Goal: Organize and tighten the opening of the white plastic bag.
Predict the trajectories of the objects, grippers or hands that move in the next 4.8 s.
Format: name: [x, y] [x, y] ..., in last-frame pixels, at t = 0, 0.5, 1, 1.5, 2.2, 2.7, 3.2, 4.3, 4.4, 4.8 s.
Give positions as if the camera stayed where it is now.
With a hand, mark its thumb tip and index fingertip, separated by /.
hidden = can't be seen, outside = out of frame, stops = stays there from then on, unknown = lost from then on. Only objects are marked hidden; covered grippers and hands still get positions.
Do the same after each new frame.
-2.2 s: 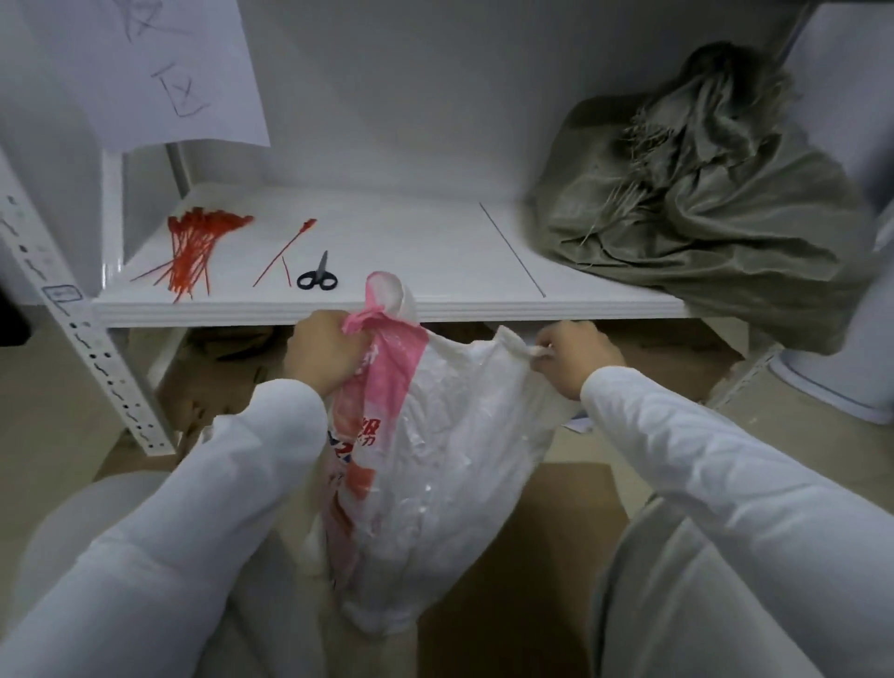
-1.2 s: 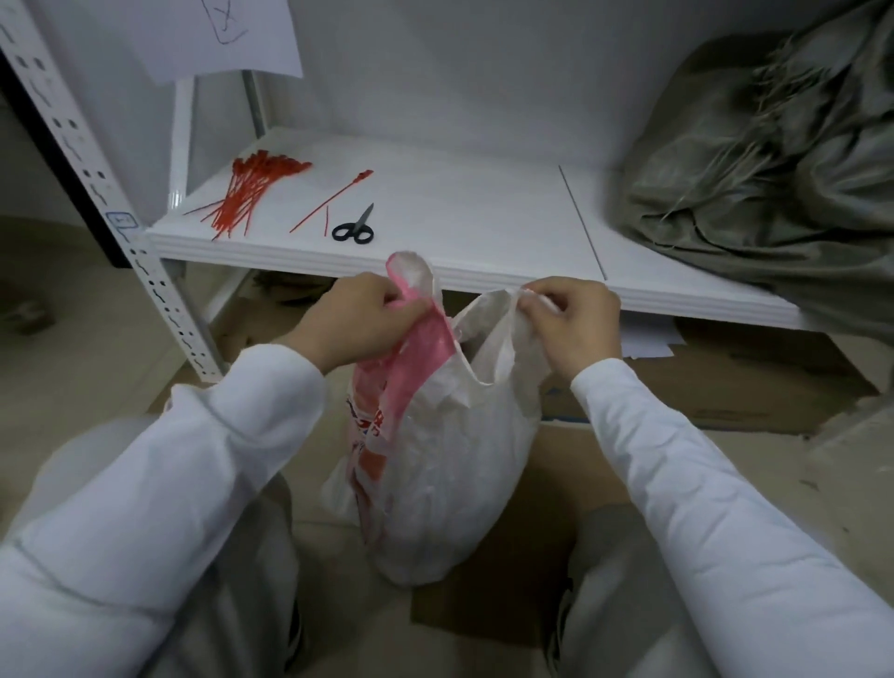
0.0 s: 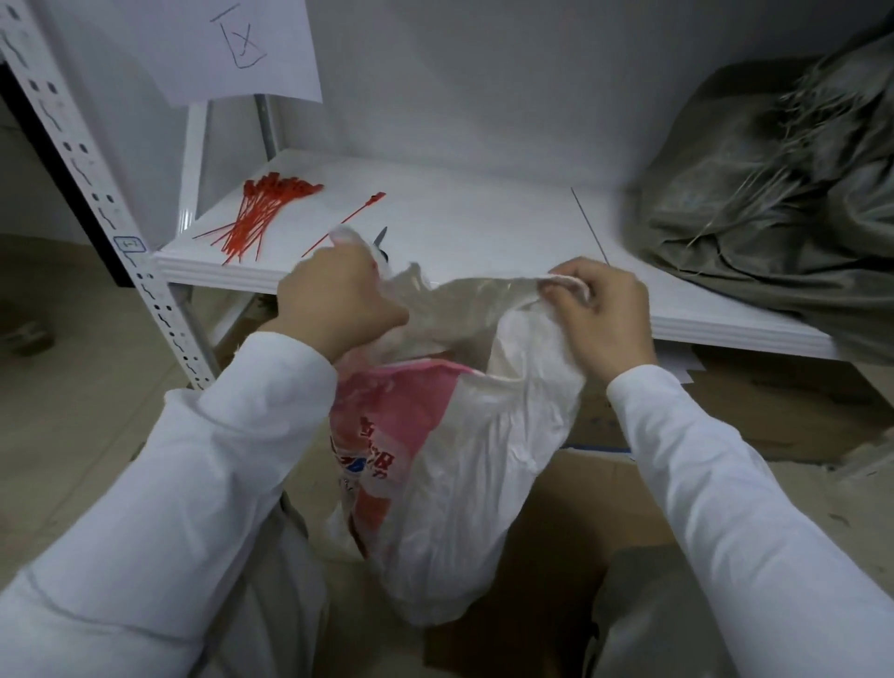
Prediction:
white and pink plastic bag: [447, 440] [464, 454] [480, 448] [470, 430] [466, 412] [474, 394] [478, 409] [459, 402] [458, 390] [463, 416]
left hand: [402, 307]/[365, 280] [424, 304]/[408, 321] [460, 296]/[445, 305] [429, 309]/[409, 324] [357, 277]/[364, 292] [399, 327]/[387, 348] [424, 274]/[428, 335] [400, 302]/[396, 312] [380, 289]/[377, 298] [444, 364]/[441, 332]
right hand: [542, 282]/[537, 290] [506, 374]/[533, 345] [560, 382]/[575, 381] [543, 320]/[548, 328] [518, 300]/[586, 291] [579, 321]/[589, 350] [582, 319]/[575, 327] [545, 357]/[541, 366] [542, 348]/[544, 349] [525, 357]/[534, 345]

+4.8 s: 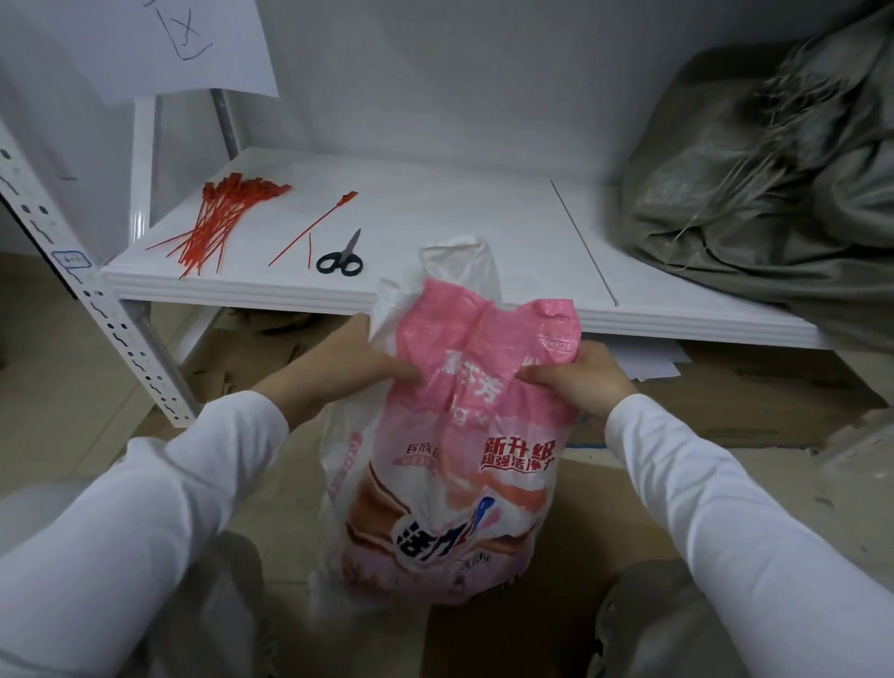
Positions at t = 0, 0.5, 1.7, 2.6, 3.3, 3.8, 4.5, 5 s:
white and pink plastic bag: [450, 436] [449, 471] [435, 457] [442, 468] [465, 456] [448, 449] [455, 438] [465, 443]
left hand: [427, 383]/[422, 345] [491, 447]/[462, 355] [432, 361]/[422, 346] [463, 346]/[465, 357] [477, 435]/[471, 362] [514, 414]/[496, 395] [482, 334]/[458, 329] [488, 347]/[444, 347]
right hand: [514, 368]/[522, 355] [472, 400]/[471, 395] [500, 360]/[495, 354] [416, 450]/[428, 387] [492, 395]/[486, 372] [470, 376]/[476, 361] [464, 363]/[464, 314] [466, 426]/[474, 382]

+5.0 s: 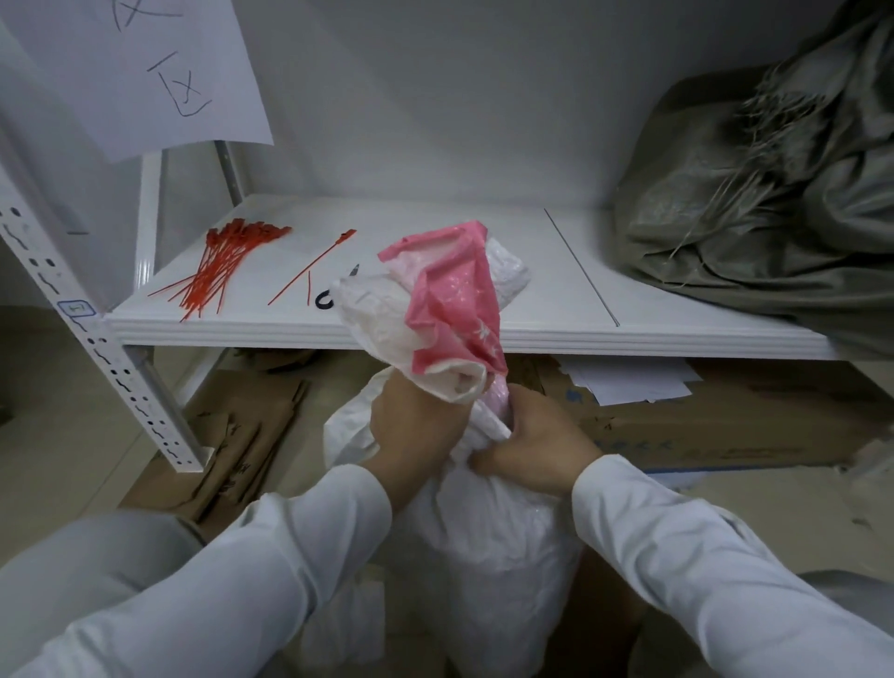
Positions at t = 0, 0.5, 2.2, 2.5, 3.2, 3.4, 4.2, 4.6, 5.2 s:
white and pink plastic bag: [468, 475] [462, 485] [461, 509] [489, 539] [450, 518] [448, 528] [458, 496] [457, 526] [456, 500]
left hand: [486, 374]/[442, 376] [507, 386]/[489, 390] [445, 443]/[436, 440] [463, 435]/[467, 441] [473, 372]/[458, 371] [465, 376]/[453, 383] [504, 401]/[496, 427] [481, 425]/[468, 441] [456, 383]/[451, 401]
right hand: [468, 457]/[475, 410] [519, 410]/[488, 414] [502, 426]/[488, 401] [512, 429]/[500, 420] [497, 428]/[512, 384] [480, 436]/[496, 426] [490, 421]/[485, 408] [478, 442]/[463, 431] [454, 441]/[497, 389]

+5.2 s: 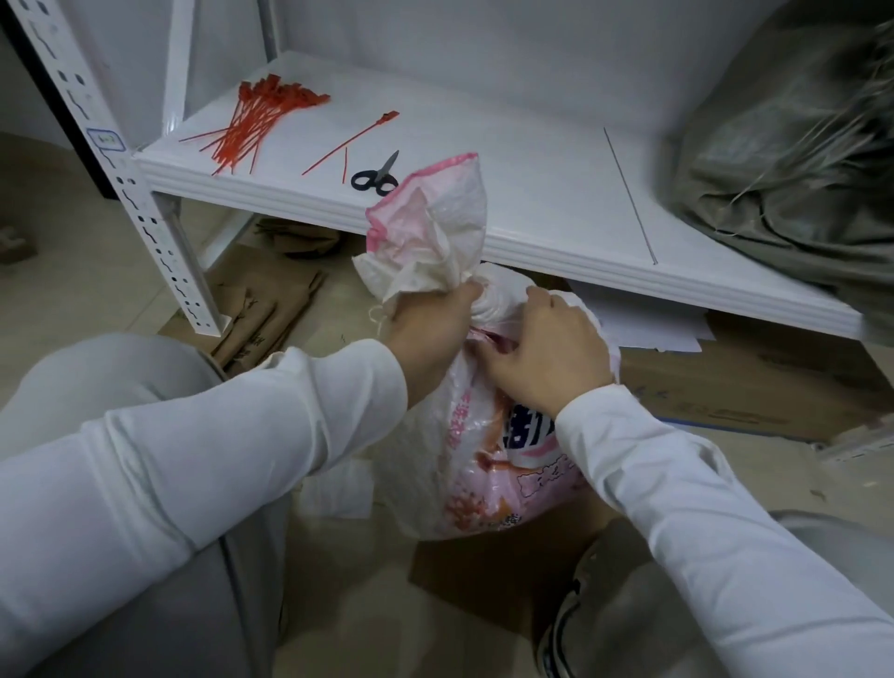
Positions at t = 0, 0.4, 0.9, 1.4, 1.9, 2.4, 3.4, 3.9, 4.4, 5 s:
white and pink plastic bag: [468, 391] [486, 391] [488, 404] [510, 411] [495, 407] [495, 400] [472, 363] [464, 399] [464, 402] [459, 408]
left hand: [491, 280]/[479, 301] [514, 299]/[517, 310] [527, 295]/[514, 311] [525, 308]/[506, 324] [488, 261]/[478, 270] [511, 285]/[497, 281] [547, 302]/[532, 283] [526, 317]/[521, 320] [544, 303]/[531, 320] [518, 295]/[518, 292]
right hand: [477, 337]/[527, 298] [495, 341]/[513, 333] [511, 326]/[515, 332] [528, 320]/[538, 335] [552, 315]/[530, 303] [472, 336]/[494, 333] [522, 311]/[527, 293] [506, 333]/[505, 290] [520, 305]/[518, 255] [475, 342]/[511, 260]

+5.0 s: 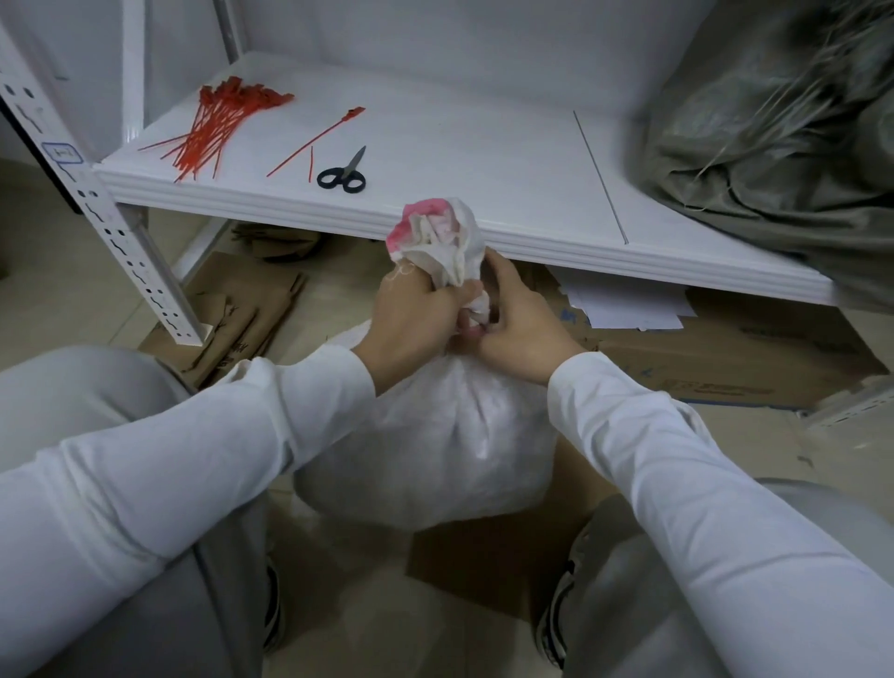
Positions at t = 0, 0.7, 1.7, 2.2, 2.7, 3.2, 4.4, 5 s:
white and pink plastic bag: [433, 398] [452, 388] [426, 448] [434, 419] [433, 414] [428, 453] [446, 438] [464, 439]
left hand: [481, 282]/[482, 279] [484, 281]/[495, 291] [499, 296]/[493, 313] [473, 272]/[483, 292] [507, 294]/[510, 304] [464, 379]/[463, 403] [478, 417]/[470, 392] [508, 393]/[479, 349]
right hand: [444, 332]/[477, 248] [449, 330]/[477, 316] [468, 365]/[466, 342] [454, 335]/[497, 286] [499, 344]/[510, 345] [485, 408]/[480, 386] [460, 364]/[488, 368] [468, 343]/[492, 360]

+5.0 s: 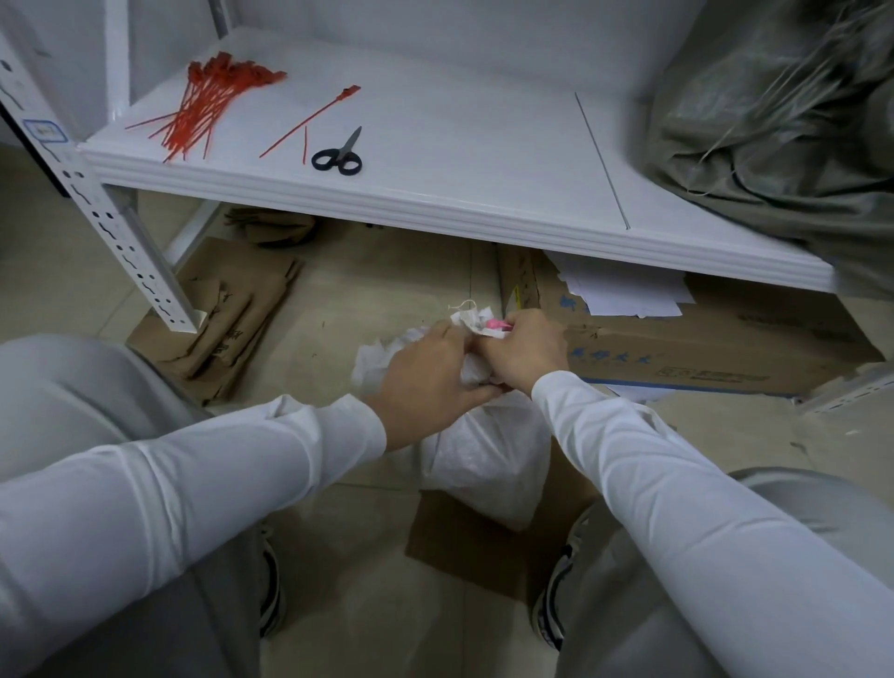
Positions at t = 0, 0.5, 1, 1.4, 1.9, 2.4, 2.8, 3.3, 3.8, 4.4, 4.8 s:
white and pink plastic bag: [464, 426] [482, 450] [482, 452] [482, 450] [474, 446] [467, 442] [439, 434] [430, 424] [435, 424] [429, 446] [425, 450]
left hand: [508, 379]/[478, 336] [514, 395]/[475, 334] [495, 375]/[449, 330] [465, 347]/[450, 350] [466, 352]/[444, 351] [465, 373]/[476, 331] [466, 376]/[471, 357] [444, 344]/[432, 330] [453, 343]/[447, 331] [473, 355]/[480, 337] [446, 377]/[468, 355]
right hand: [467, 330]/[492, 347] [472, 335]/[488, 352] [455, 345]/[478, 354] [457, 366]/[458, 328] [443, 435]/[476, 396] [425, 417]/[464, 378] [462, 400]/[462, 378] [412, 385]/[459, 362] [453, 384]/[463, 374] [455, 414]/[461, 358] [447, 394]/[447, 296]

